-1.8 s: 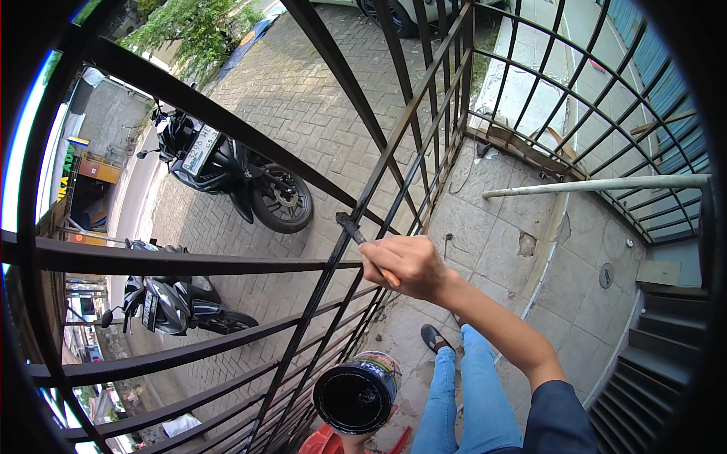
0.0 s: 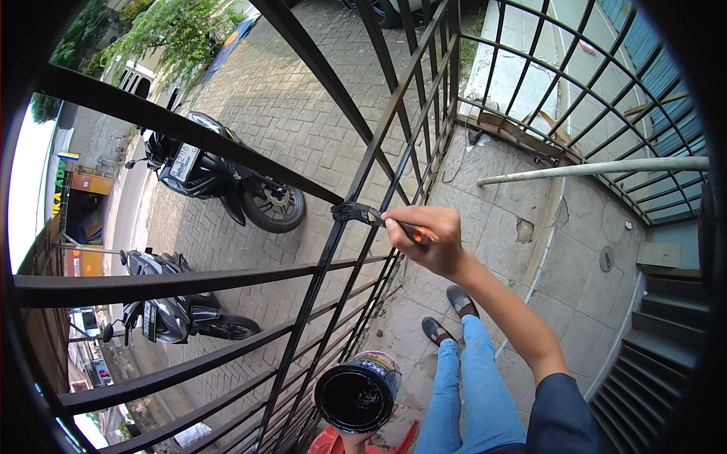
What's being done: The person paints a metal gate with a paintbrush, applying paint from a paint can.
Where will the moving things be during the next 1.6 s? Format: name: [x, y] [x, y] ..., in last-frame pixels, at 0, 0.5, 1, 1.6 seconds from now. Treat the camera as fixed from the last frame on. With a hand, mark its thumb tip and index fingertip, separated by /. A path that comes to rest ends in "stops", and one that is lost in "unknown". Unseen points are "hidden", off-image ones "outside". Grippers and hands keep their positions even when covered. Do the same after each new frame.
paintbrush with orange handle: [382, 220] [374, 204] [393, 174] [400, 164]
right hand: [388, 228]/[389, 225] [379, 207]/[383, 204] [391, 190]/[393, 186] [390, 180]/[396, 178]

